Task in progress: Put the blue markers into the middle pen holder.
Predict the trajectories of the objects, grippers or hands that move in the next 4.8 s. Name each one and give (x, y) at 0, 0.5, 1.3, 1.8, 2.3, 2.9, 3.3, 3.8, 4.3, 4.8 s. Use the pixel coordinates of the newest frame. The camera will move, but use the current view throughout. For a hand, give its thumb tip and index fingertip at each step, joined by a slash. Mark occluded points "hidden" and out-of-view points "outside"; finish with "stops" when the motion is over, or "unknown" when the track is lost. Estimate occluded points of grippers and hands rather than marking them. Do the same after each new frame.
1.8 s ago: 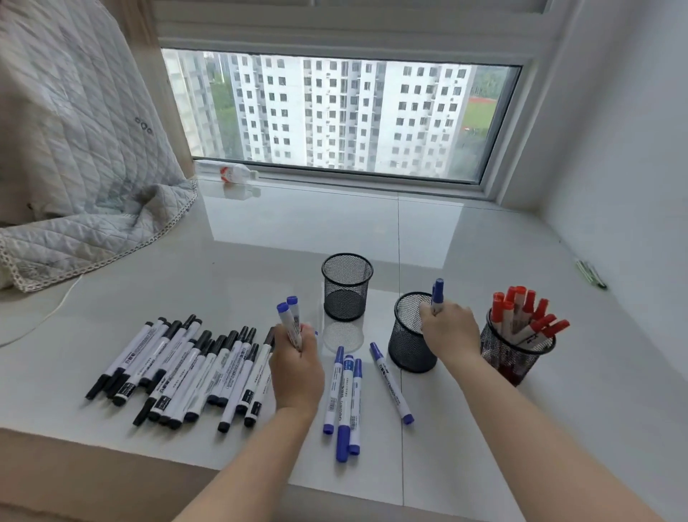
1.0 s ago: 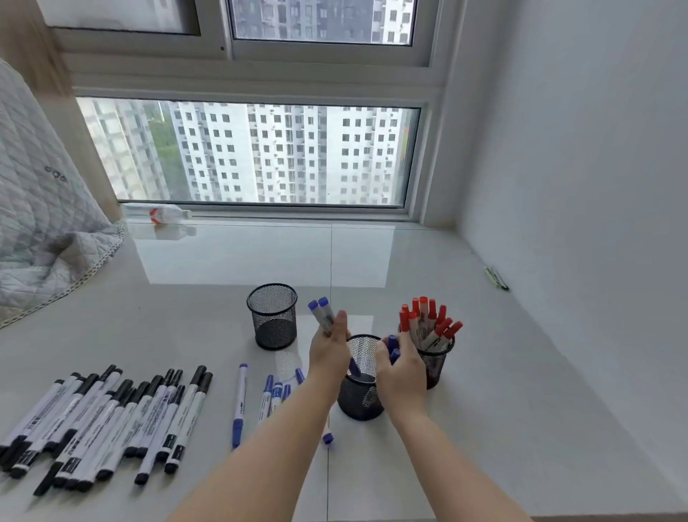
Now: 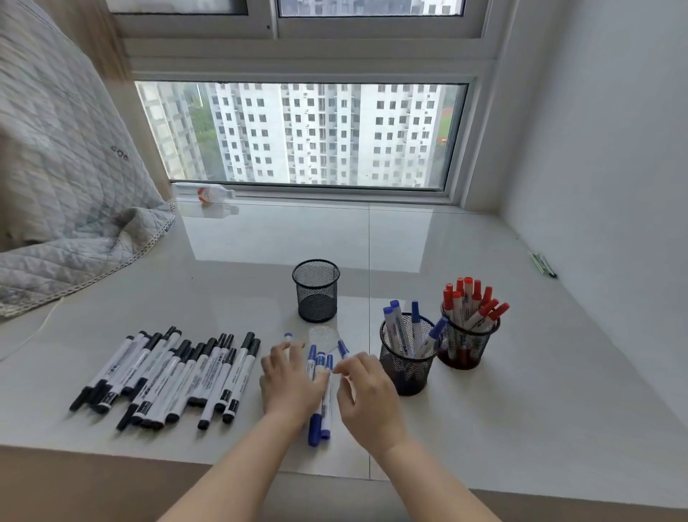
bunch of blue markers: (314, 390) (292, 379) (295, 383) (304, 359) (353, 288) (406, 296) (404, 307) (409, 306) (421, 309) (419, 317)
bunch of blue markers: (338, 383) (330, 380) (332, 376) (406, 304) (442, 318) (435, 325) (430, 327) (431, 330) (428, 332) (425, 338)
left hand: (326, 362)/(299, 339) (315, 366)/(279, 335) (310, 374)/(289, 367) (310, 353)/(300, 357) (366, 275)/(356, 291) (407, 296)/(399, 306) (400, 306)/(395, 318) (401, 307)/(388, 322) (400, 305)/(403, 298) (409, 309)/(402, 297)
right hand: (344, 378)/(337, 372) (319, 373)/(337, 350) (348, 384)/(347, 372) (382, 304)/(394, 331) (429, 302)/(420, 326) (420, 314)/(438, 304) (422, 318)/(421, 311) (421, 320)/(424, 318) (421, 320)/(424, 317) (437, 318)/(433, 309)

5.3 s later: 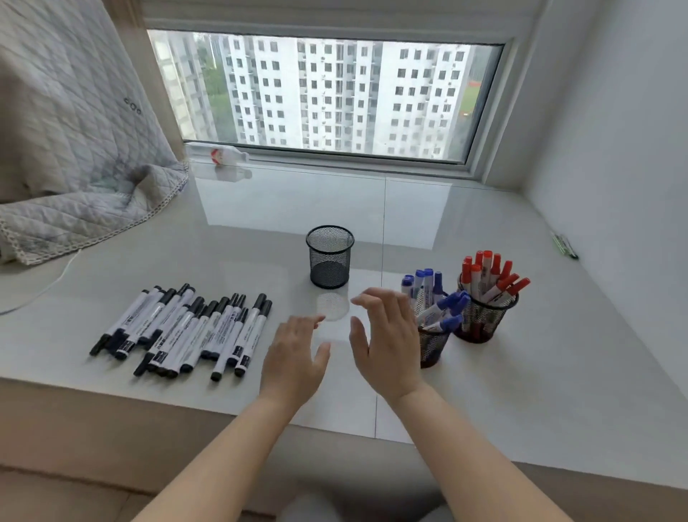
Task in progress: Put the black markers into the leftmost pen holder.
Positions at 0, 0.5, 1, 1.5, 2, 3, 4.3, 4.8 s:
black mesh pen holder: (330, 256) (330, 256) (328, 253) (319, 285) (306, 316) stops
bunch of black markers: (211, 332) (211, 332) (211, 332) (211, 332) (211, 332) (215, 320) (225, 275) (247, 240)
bunch of black markers: (249, 335) (249, 335) (249, 335) (249, 335) (249, 335) (257, 332) (344, 244) (350, 271)
left hand: (327, 341)/(321, 315) (251, 361)/(242, 333) (251, 358)/(245, 332) (250, 356)/(245, 331) (222, 341)/(214, 324) (238, 321)/(215, 311) (236, 275)/(234, 273) (260, 226)/(261, 232)
right hand: (357, 315)/(357, 298) (312, 306)/(339, 288) (310, 265)/(355, 256) (301, 304)/(345, 290) (297, 330)/(362, 305) (244, 329)/(269, 318) (322, 229)/(319, 245) (330, 264)/(320, 273)

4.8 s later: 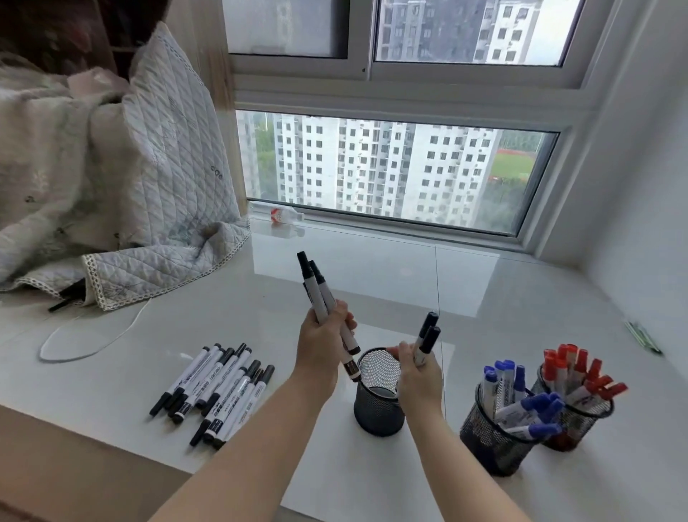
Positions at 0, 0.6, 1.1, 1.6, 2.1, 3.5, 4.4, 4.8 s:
bunch of black markers: (328, 312) (362, 339) (360, 351) (365, 362) (373, 376) stops
bunch of black markers: (420, 350) (415, 369) (414, 371) (413, 370) (403, 370) stops
bunch of black markers: (240, 406) (240, 406) (240, 406) (240, 406) (240, 406) (238, 389) (268, 409) (291, 397)
bunch of black markers: (287, 425) (287, 425) (287, 425) (287, 425) (287, 425) (279, 398) (314, 430) (360, 336)
left hand: (343, 301)/(345, 308) (378, 336)/(377, 348) (378, 356)/(374, 355) (370, 344)/(373, 348) (245, 378)/(244, 367) (260, 387)/(236, 373) (262, 419)/(250, 414) (296, 406)/(288, 404)
right hand: (404, 342)/(391, 349) (402, 352)/(398, 363) (400, 360)/(400, 373) (398, 359)/(404, 361) (302, 402)/(297, 383) (270, 402)/(289, 388) (304, 432)/(310, 445) (343, 341)/(356, 369)

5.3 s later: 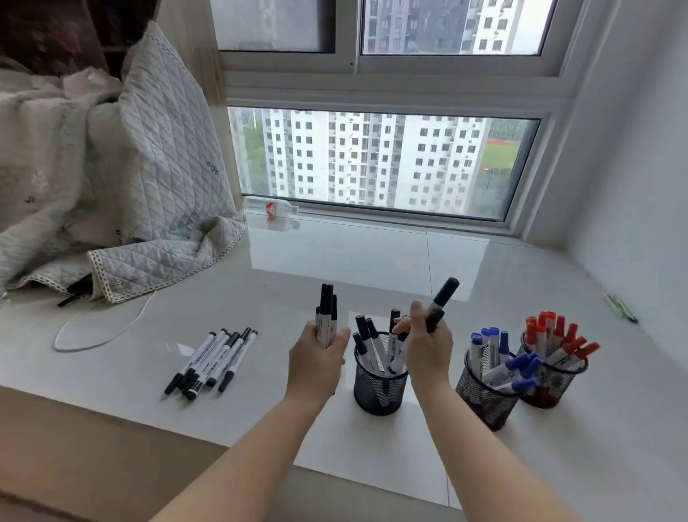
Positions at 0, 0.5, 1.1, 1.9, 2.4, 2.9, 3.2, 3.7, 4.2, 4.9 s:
bunch of black markers: (326, 326) (346, 311) (359, 337) (359, 345) stops
bunch of black markers: (428, 317) (409, 340) (400, 334) (390, 336) (384, 338) stops
bunch of black markers: (196, 362) (196, 362) (196, 362) (196, 362) (196, 362) (205, 349) (209, 347) (222, 348) (204, 355) (235, 367)
bunch of black markers: (224, 363) (224, 363) (224, 363) (224, 363) (224, 363) (228, 355) (229, 357) (232, 370) (233, 384) (289, 394)
left hand: (345, 325)/(335, 338) (358, 294)/(359, 311) (369, 328)/(364, 337) (296, 347)/(293, 344) (192, 362)/(187, 357) (219, 349)/(190, 342) (217, 345)/(194, 345) (226, 355)/(211, 364) (209, 361)/(206, 374) (248, 366)/(255, 373)
right hand: (414, 303)/(399, 322) (391, 340)/(394, 349) (399, 339)/(399, 310) (358, 346)/(357, 324) (264, 373)/(256, 365) (235, 340)/(257, 341) (227, 339)/(258, 339) (231, 350)/(253, 350) (224, 364)/(244, 366) (277, 382)/(278, 382)

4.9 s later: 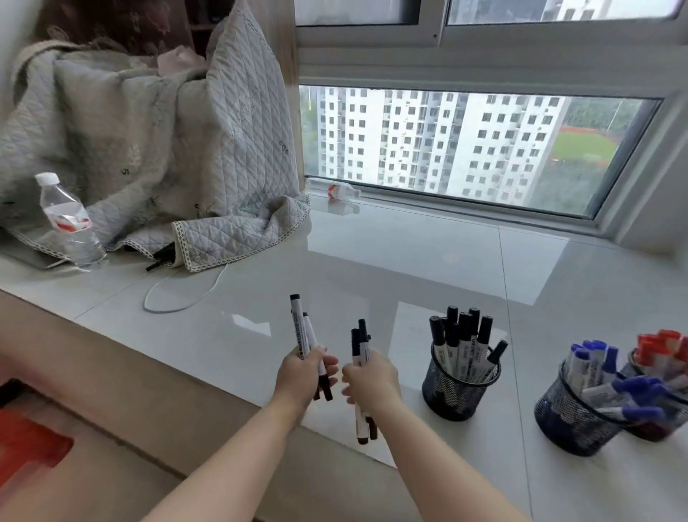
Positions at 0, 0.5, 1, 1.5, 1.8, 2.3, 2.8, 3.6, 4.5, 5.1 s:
bunch of black markers: (308, 347) (402, 324) (460, 308) (467, 308) (474, 306) (466, 310) (512, 330) (495, 355) (532, 391) (532, 391)
bunch of black markers: (363, 381) (583, 329) (543, 327) (539, 329) (552, 333) (575, 342) (589, 360) (574, 367) (613, 397) (613, 397)
left hand: (320, 347)/(327, 355) (417, 322)/(415, 341) (464, 308)/(471, 329) (472, 313)/(474, 317) (480, 313)/(474, 316) (458, 300)/(437, 287) (493, 325)/(483, 321) (477, 348)/(455, 337) (467, 381)/(467, 361) (478, 376)/(473, 363)
right hand: (348, 366)/(349, 367) (532, 306)/(541, 312) (488, 314)/(484, 316) (481, 329)/(495, 326) (488, 330)/(515, 302) (496, 341)/(527, 308) (504, 349)/(532, 322) (501, 361)/(505, 323) (514, 383)/(514, 355) (486, 379)/(484, 372)

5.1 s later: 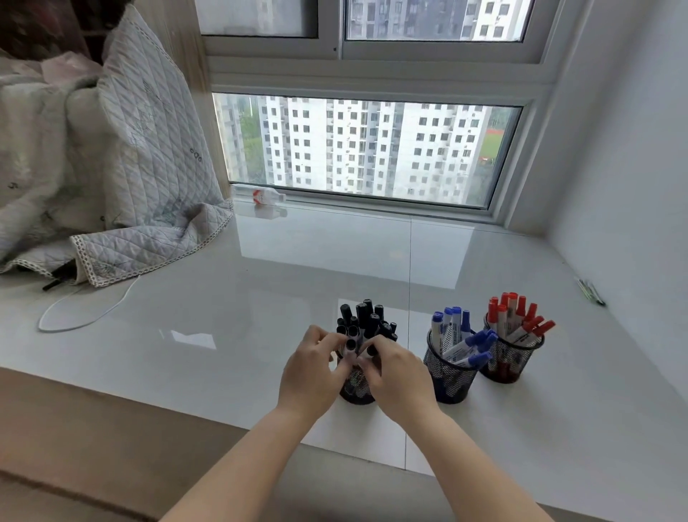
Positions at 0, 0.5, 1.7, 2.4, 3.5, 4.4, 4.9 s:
white marker with black cap: (349, 351) (309, 328) (313, 326) (320, 336) (347, 347) hidden hidden
white marker with black cap: (368, 355) (407, 318) (391, 343) (385, 342) hidden hidden hidden
left hand: (353, 348)/(351, 338) (295, 315)/(292, 321) (328, 338)/(339, 338) (341, 343)/(331, 333) (345, 335)/(338, 303) (361, 354)/(365, 347) (366, 367)/(360, 356)
right hand: (359, 349)/(360, 344) (416, 303)/(415, 310) (370, 352)/(367, 351) (372, 343)/(384, 302) (384, 351)/(374, 349) (371, 369)/(374, 358) (370, 355)/(365, 339)

